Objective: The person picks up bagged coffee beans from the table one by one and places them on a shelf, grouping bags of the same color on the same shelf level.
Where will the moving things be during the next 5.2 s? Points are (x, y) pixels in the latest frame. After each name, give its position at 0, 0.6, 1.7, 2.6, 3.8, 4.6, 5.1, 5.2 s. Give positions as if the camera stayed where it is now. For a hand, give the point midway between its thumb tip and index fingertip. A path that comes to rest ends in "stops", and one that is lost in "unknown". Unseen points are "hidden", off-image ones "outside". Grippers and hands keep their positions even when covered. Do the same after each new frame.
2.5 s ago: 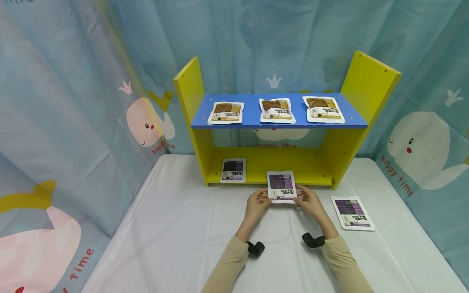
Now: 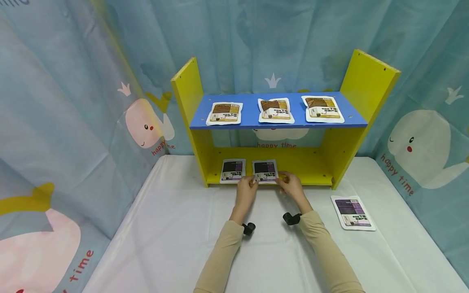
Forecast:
left hand: (252, 180) (256, 181) (280, 194) (305, 210) (329, 222) (334, 222) stops
right hand: (274, 177) (281, 179) (300, 188) (319, 194) (361, 205) (369, 218) (366, 220) (365, 220)

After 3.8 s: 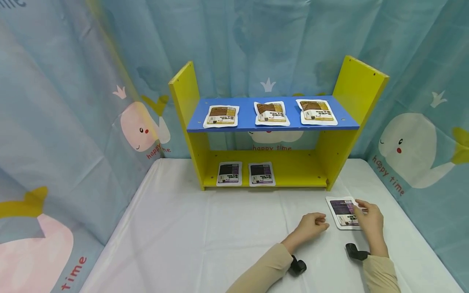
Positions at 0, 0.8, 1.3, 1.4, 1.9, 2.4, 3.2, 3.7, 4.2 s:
purple and white coffee bag: (345, 212) (345, 212) (345, 212) (345, 212) (342, 212) (334, 206) (318, 194) (312, 188) (305, 181)
left hand: (325, 222) (329, 222) (330, 221) (330, 221) (328, 220) (320, 214) (305, 204) (297, 197) (292, 190)
right hand: (355, 205) (362, 218) (360, 220) (359, 220) (355, 221) (345, 213) (331, 205) (324, 198) (317, 192)

